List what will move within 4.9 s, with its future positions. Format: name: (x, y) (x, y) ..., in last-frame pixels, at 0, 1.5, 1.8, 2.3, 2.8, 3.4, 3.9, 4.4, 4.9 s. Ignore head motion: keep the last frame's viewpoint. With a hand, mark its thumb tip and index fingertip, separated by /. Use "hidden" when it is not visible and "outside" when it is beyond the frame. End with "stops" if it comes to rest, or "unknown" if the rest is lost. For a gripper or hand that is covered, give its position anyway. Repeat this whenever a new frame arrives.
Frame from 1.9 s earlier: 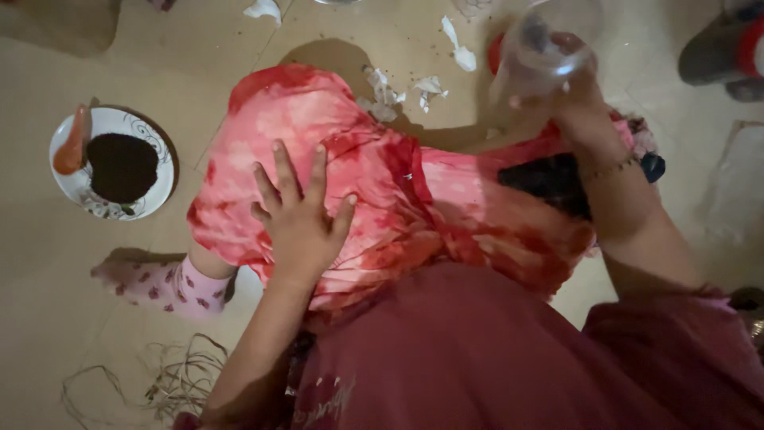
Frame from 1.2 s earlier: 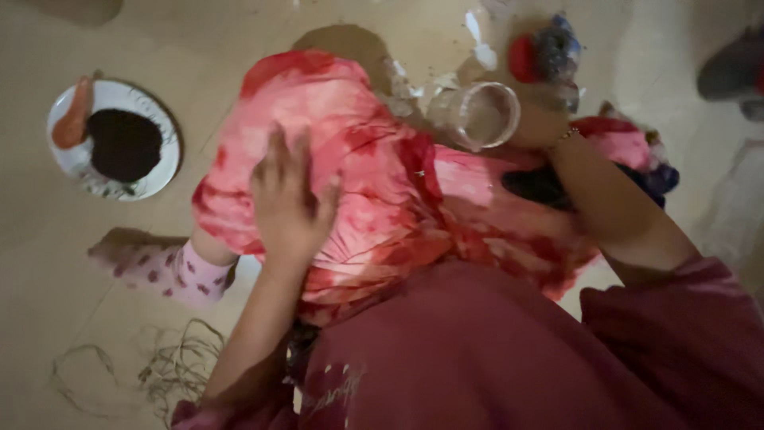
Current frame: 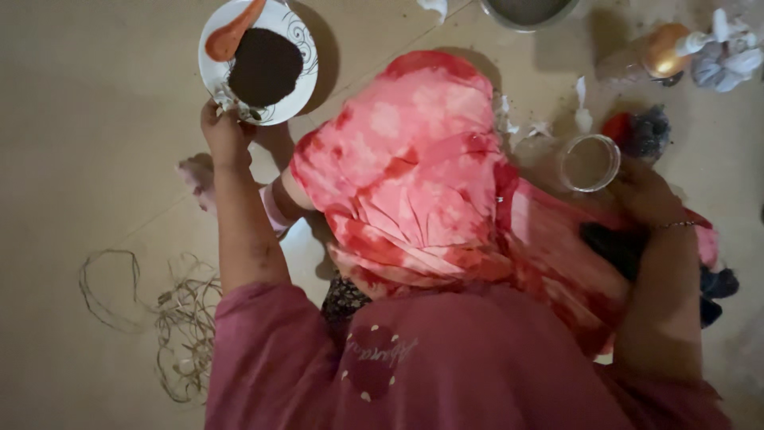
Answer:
clear plastic jar: (578, 162) (665, 184) stops
white floral plate with dark powder: (259, 61) (570, 252) (576, 207) (556, 178) (563, 165) (538, 135) stops
orange plastic spoon: (234, 31) (656, 220) (682, 218) (630, 215) (626, 206) (689, 215) (689, 209) (697, 204) (690, 187)
left hand: (233, 94)/(224, 83) (487, 201)/(506, 208) (489, 173)/(501, 175) (465, 167)/(482, 154) (476, 169)/(494, 159) (444, 150)/(455, 148) (448, 155)/(460, 151) (445, 159)/(459, 147) (453, 166)/(465, 147)
right hand: (605, 179)/(606, 159) (699, 244)/(676, 250) (683, 253)/(686, 253) (657, 240)/(632, 239) (672, 223)/(650, 225) (740, 240)/(716, 235) (709, 240)/(694, 233) (657, 241)/(663, 239) (684, 236)/(680, 224)

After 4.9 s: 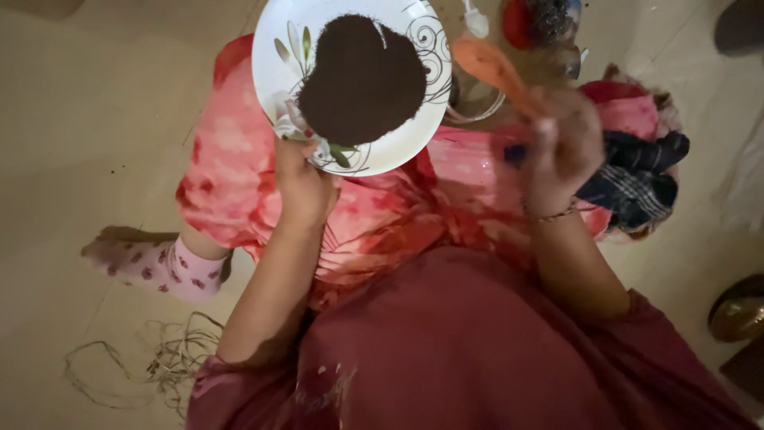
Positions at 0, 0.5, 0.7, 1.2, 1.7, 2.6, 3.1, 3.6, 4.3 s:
white floral plate with dark powder: (352, 76) (354, 81) (363, 81) (374, 94) (362, 90) (357, 89) (372, 98) (377, 103) (368, 99)
orange plastic spoon: (495, 72) (427, 97) (418, 100) (444, 101) (535, 64) (511, 75) (439, 54) (420, 116) (473, 87)
left hand: (308, 143)/(310, 116) (326, 151)/(317, 102) (328, 149)/(320, 107) (326, 148)/(330, 111) (308, 144)/(303, 94) (302, 139)/(310, 104) (315, 145)/(317, 88) (322, 141)/(331, 93) (314, 138)/(319, 94)
right hand: (542, 114)/(541, 99) (467, 116)/(461, 106) (470, 100)/(449, 106) (510, 88)/(488, 97) (613, 65)/(589, 70) (535, 114)/(539, 109) (482, 98)/(481, 82) (474, 104)/(452, 111) (543, 75)/(529, 83)

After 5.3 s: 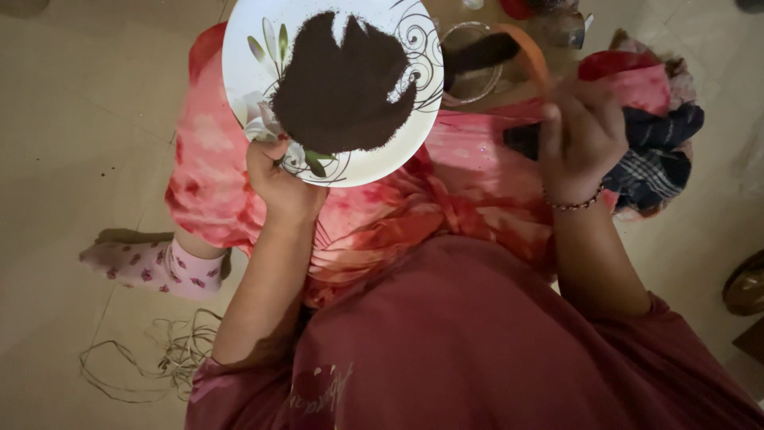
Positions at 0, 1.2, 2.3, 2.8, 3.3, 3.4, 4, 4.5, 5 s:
white floral plate with dark powder: (333, 81) (332, 80) (332, 84) (333, 76) (333, 75) (334, 78) (340, 93) (352, 93) (350, 96)
orange plastic spoon: (532, 57) (390, 105) (516, 41) (530, 52) (519, 44) (508, 41) (382, 126) (337, 120) (441, 39)
left hand: (278, 140)/(294, 100) (300, 139)/(274, 84) (254, 119)/(268, 75) (255, 119)/(275, 78) (252, 120)/(278, 74) (250, 118)/(278, 74) (252, 122)/(284, 79) (260, 121)/(295, 87) (260, 122)/(293, 80)
right hand: (549, 100)/(556, 93) (430, 125)/(432, 108) (587, 46)/(573, 46) (576, 76)/(572, 72) (545, 91)/(549, 84) (547, 94)/(550, 85) (430, 153)/(435, 155) (381, 142)/(379, 136) (491, 65)/(498, 55)

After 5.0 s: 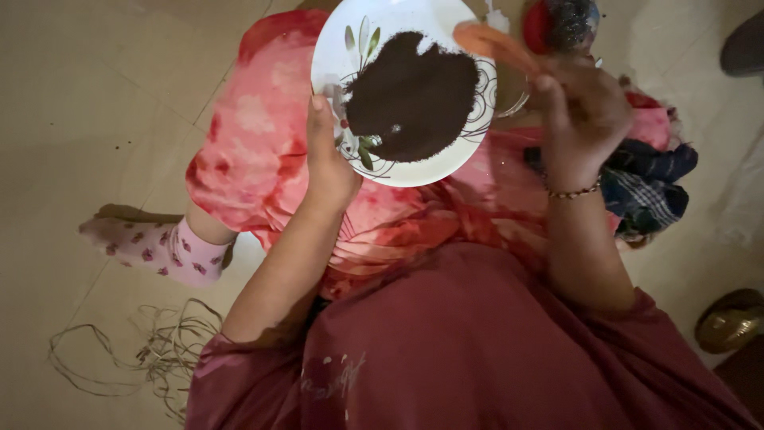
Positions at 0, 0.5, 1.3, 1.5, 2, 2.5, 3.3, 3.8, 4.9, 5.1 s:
white floral plate with dark powder: (403, 90) (404, 89) (394, 89) (394, 83) (394, 78) (393, 75) (393, 85) (391, 85) (408, 99) (412, 101)
orange plastic spoon: (499, 49) (434, 117) (567, 64) (560, 68) (549, 74) (480, 88) (460, 112) (556, 71) (424, 117) (420, 140)
left hand: (316, 101)/(350, 67) (327, 97)/(354, 72) (323, 99)/(338, 63) (322, 97)/(341, 65) (318, 95)/(341, 63) (318, 97)/(343, 62) (322, 95)/(341, 63) (320, 99)/(333, 66) (333, 96)/(355, 74) (337, 100)/(362, 77)
right hand: (543, 80)/(551, 71) (487, 116)/(480, 116) (627, 83)/(619, 85) (590, 98)/(594, 96) (575, 110)/(587, 110) (508, 123)/(520, 111) (528, 111)/(521, 114) (602, 91)/(599, 97) (479, 118)/(471, 115) (477, 126)/(466, 130)

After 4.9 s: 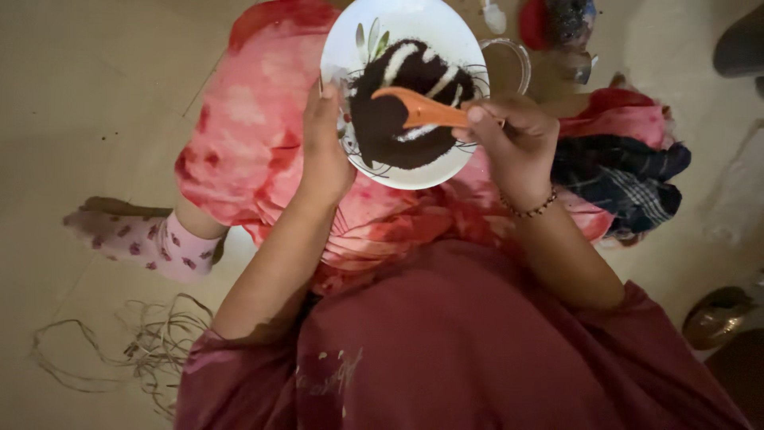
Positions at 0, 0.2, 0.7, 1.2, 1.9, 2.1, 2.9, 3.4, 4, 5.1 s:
white floral plate with dark powder: (405, 92) (409, 93) (402, 85) (401, 79) (406, 85) (408, 86) (415, 83) (433, 70) (431, 73) (439, 72)
orange plastic spoon: (420, 110) (416, 134) (513, 91) (554, 68) (502, 50) (486, 46) (504, 43) (542, 41) (495, 128) (529, 106)
left hand: (328, 87)/(351, 65) (332, 91)/(357, 68) (322, 88)/(348, 63) (324, 83)/(351, 53) (327, 85)/(358, 57) (332, 85)/(358, 55) (336, 78)/(368, 55) (370, 62)/(379, 35) (362, 65)/(378, 43) (371, 65)/(384, 42)
right hand: (476, 112)/(468, 109) (474, 120)/(462, 125) (578, 91)/(571, 99) (565, 109)/(581, 108) (524, 107)/(537, 88) (505, 98)/(516, 80) (541, 92)/(543, 81) (585, 92)/(573, 85) (549, 139)/(547, 135) (587, 101)/(584, 101)

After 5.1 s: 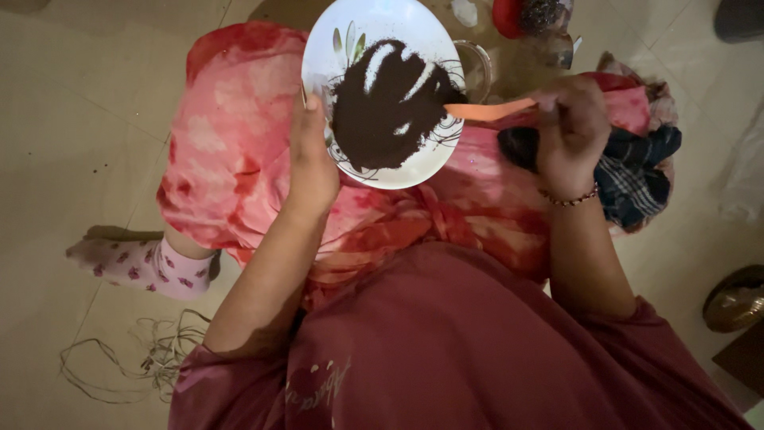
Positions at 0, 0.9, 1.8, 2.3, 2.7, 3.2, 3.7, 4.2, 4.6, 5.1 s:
orange plastic spoon: (487, 111) (485, 105) (456, 132) (465, 104) (456, 108) (487, 73) (464, 87) (472, 92) (470, 151) (468, 135)
left hand: (309, 97)/(327, 68) (310, 98)/(326, 67) (323, 104)/(330, 70) (323, 104)/(334, 72) (326, 107)/(332, 75) (329, 111)/(337, 77) (337, 114)/(338, 77) (334, 113)/(337, 76) (329, 109)/(335, 75) (328, 107)/(334, 71)
right hand: (544, 100)/(541, 100) (543, 94)/(541, 94) (516, 106)/(510, 105) (523, 96)/(518, 91) (511, 98)/(505, 92) (545, 79)/(539, 70) (523, 87)/(522, 82) (532, 95)/(533, 95) (529, 129)/(525, 126) (527, 114)/(521, 114)

